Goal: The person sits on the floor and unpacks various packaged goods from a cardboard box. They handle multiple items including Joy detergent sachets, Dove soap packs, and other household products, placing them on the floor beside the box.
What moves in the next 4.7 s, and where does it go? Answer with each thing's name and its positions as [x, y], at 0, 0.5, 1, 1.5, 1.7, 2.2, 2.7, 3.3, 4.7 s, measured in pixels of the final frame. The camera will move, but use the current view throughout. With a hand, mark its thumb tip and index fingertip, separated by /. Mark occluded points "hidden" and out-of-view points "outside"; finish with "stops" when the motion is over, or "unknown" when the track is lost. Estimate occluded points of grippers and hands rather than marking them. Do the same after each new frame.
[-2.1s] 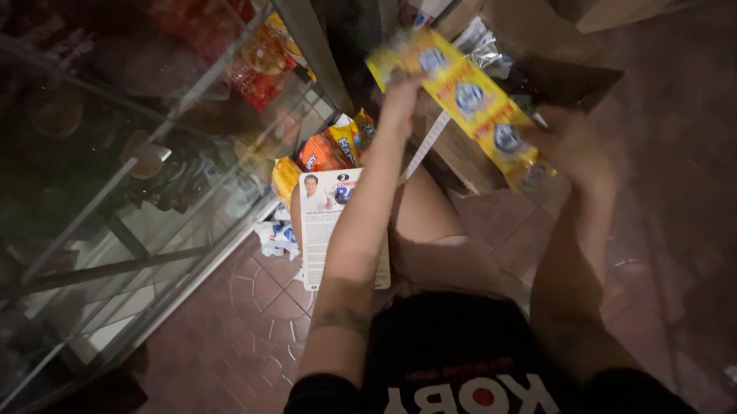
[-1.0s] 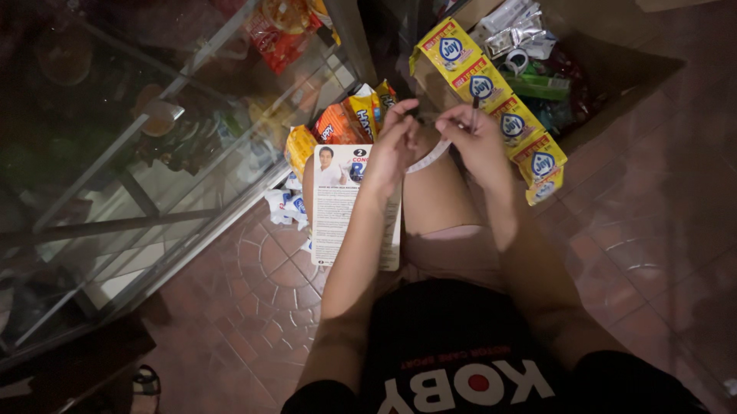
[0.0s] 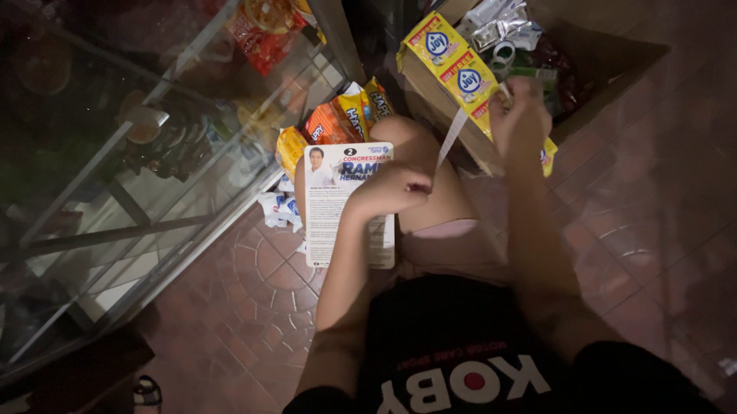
yellow Joy sachet strip: [479, 97] [479, 97] [479, 97] [479, 97] [485, 90] [472, 95] [460, 63] [455, 78] [464, 154]
long white paper receipt: [453, 133] [458, 149] [451, 167] [445, 156] [434, 133] [504, 128] [489, 242] [492, 210] [486, 220]
ballpoint pen: [504, 92] [516, 89] hidden hidden hidden [551, 167] [509, 215] [519, 164] hidden
left hand: [423, 198]/[424, 193] [434, 172]/[428, 154] [488, 89]/[486, 61] [464, 96]/[462, 90] [454, 81]/[460, 65] [436, 36]/[441, 25] [412, 25]/[420, 18] [458, 73]/[458, 43] [445, 113]/[429, 68]
right hand: [493, 95]/[503, 85] [510, 92]/[519, 79] [507, 57]/[516, 52] [497, 57]/[500, 54] [498, 61]/[494, 68] [544, 133]/[530, 135] [507, 242]/[505, 253] [516, 169]/[491, 192] [521, 169]/[509, 181]

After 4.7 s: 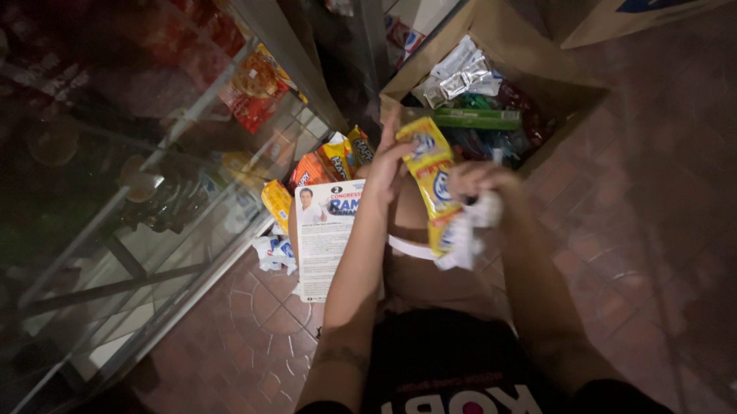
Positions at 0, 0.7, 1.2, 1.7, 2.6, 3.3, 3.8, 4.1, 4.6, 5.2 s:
yellow Joy sachet strip: [435, 178] [440, 129] [447, 135] [450, 142] stops
long white paper receipt: [463, 236] [480, 210] [463, 196] [385, 227] [378, 285] [387, 279] [385, 289] [386, 291] [387, 290] [412, 289]
ballpoint pen: hidden [534, 143] [501, 136] [422, 189] [378, 195] [361, 196] [340, 190] [337, 192] [350, 186] [408, 150]
white campaign flyer: [337, 239] [337, 239] [337, 239] [337, 239] [330, 246] [339, 244] [346, 250] [345, 249] [349, 248] [370, 240]
left hand: [414, 144]/[396, 107] [393, 95]/[377, 69] [393, 101]/[354, 84] [377, 236]/[389, 233] [332, 213]/[332, 201] [316, 212]/[304, 208] [341, 223]/[319, 215] [336, 219]/[325, 210] [345, 216]/[341, 208] [422, 177]/[404, 147]
right hand: [487, 186]/[479, 198] [526, 158]/[511, 166] [483, 149]/[473, 160] [399, 177]/[389, 185] [387, 208]/[380, 191] [365, 211]/[361, 200] [340, 197]/[337, 179] [341, 199]/[340, 187] [357, 195]/[357, 183] [425, 170]/[414, 147]

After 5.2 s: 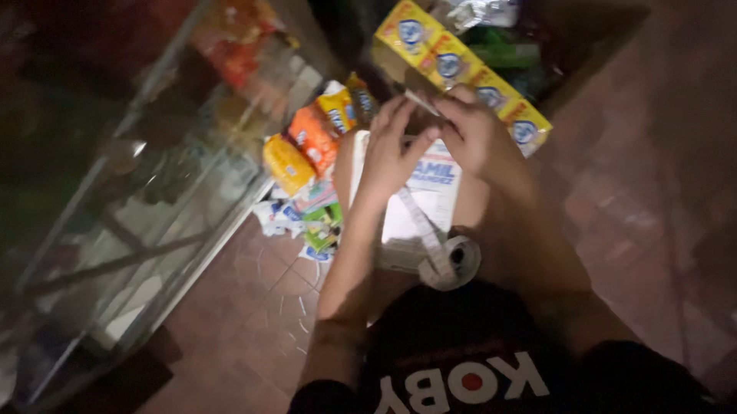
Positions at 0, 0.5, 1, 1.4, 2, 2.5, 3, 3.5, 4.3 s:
yellow Joy sachet strip: [466, 78] [451, 96] [439, 108] [432, 103] [438, 103] [450, 103] [460, 96] stops
green Joy sachet bundle: hidden hidden [482, 46] [482, 46] [482, 46] [483, 44] [425, 54] [353, 129] [350, 151]
ballpoint pen: [421, 102] [433, 6] [430, 36] [432, 35] [436, 34] [435, 33] [363, 34] [289, 101] [281, 120]
long light green box: [507, 55] [507, 55] [507, 55] [467, 66] [457, 71] hidden hidden hidden hidden
left hand: [437, 132]/[416, 99] [442, 33]/[426, 40] [426, 68]/[414, 47] [422, 72]/[413, 47] [431, 70]/[421, 45] [432, 59]/[420, 42] [436, 71]/[389, 53] [339, 104]/[325, 97] [328, 124]/[309, 110]
right hand: [441, 124]/[428, 98] [448, 107]/[464, 87] [445, 82]/[446, 84] [454, 74]/[452, 61] [477, 53]/[497, 31] [507, 34]/[508, 35] [462, 38]/[459, 21] [374, 153]/[359, 107] [384, 150]/[368, 117]

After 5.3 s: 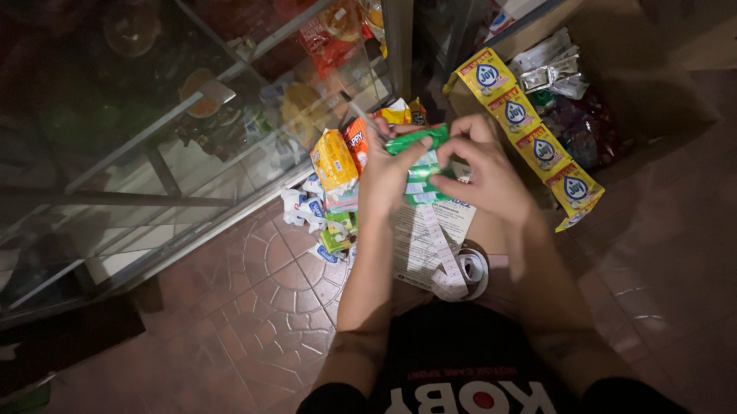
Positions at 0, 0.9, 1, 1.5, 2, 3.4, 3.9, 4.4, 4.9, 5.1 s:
green Joy sachet bundle: [421, 164] [420, 154] [420, 155] [422, 153] [424, 142] [439, 190] [438, 200] [450, 191] [422, 187] [421, 190]
left hand: [425, 139]/[393, 125] [429, 139]/[390, 128] [425, 138]/[388, 131] [427, 130]/[393, 125] [424, 127]/[394, 126] [412, 140]/[423, 153] [435, 143]/[434, 157] [429, 136]/[431, 156] [386, 127]/[400, 152] [394, 129]/[402, 147]
right hand: [433, 182]/[446, 165] [441, 158]/[442, 147] [439, 159]/[440, 153] [441, 170]/[443, 169] [436, 162]/[434, 151] [454, 168]/[447, 164] [429, 181]/[459, 186] [489, 141]/[482, 174] [444, 181]/[439, 172] [445, 202]/[438, 182]

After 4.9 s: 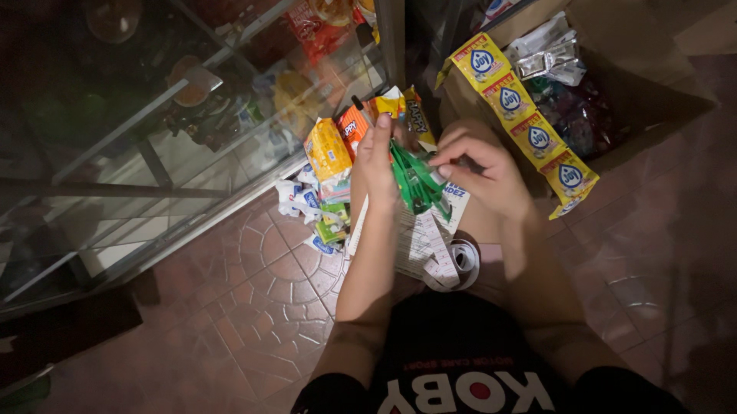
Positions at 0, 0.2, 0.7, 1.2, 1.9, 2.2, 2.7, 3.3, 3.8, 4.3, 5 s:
green Joy sachet bundle: [419, 181] [419, 183] [422, 179] [432, 156] [470, 145] [477, 162] [483, 180] [495, 176] [488, 163] [490, 157] [496, 152]
ballpoint pen: hidden hidden hidden [368, 102] [422, 139] [423, 142] [454, 161] [491, 158] [459, 160] [491, 145] [494, 156]
left hand: [382, 119]/[397, 145] [391, 120]/[399, 140] [395, 117]/[403, 136] [382, 104]/[396, 117] [447, 156]/[436, 145] [450, 177]/[437, 157] [476, 187]/[475, 154] [486, 185]/[480, 164] [483, 165]/[471, 144] [479, 163]/[478, 149] [480, 174]/[481, 159]
right hand: [442, 174]/[437, 165] [443, 195]/[435, 175] [444, 180]/[448, 172] [430, 183]/[452, 120] [492, 151]/[510, 119] [501, 143]/[520, 115] [488, 138]/[491, 124] [496, 136]/[500, 132] [482, 125]/[485, 123] [487, 110]/[499, 111] [482, 110]/[489, 111]

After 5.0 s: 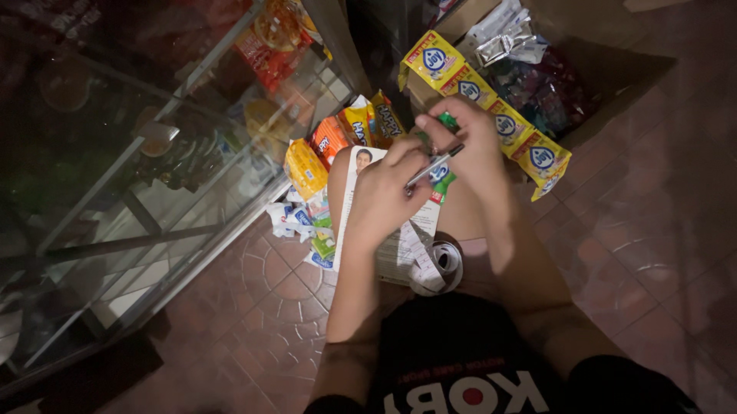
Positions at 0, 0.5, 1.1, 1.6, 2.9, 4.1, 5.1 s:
green Joy sachet bundle: [440, 159] [438, 131] [432, 125] [429, 129] [452, 135] [463, 111] [428, 158]
ballpoint pen: [435, 164] [444, 148] [439, 135] [433, 131] [401, 157] [449, 167] [362, 111]
left hand: [427, 183]/[423, 170] [428, 158]/[426, 140] [440, 152]/[424, 140] [433, 146]/[419, 139] [419, 165]/[418, 145] [454, 170]/[448, 162] [401, 115]/[376, 108]
right hand: [422, 120]/[430, 119] [423, 91]/[433, 90] [422, 114]/[420, 87] [424, 122]/[421, 109] [453, 103]/[450, 95] [482, 70]/[480, 70] [432, 139]/[432, 141]

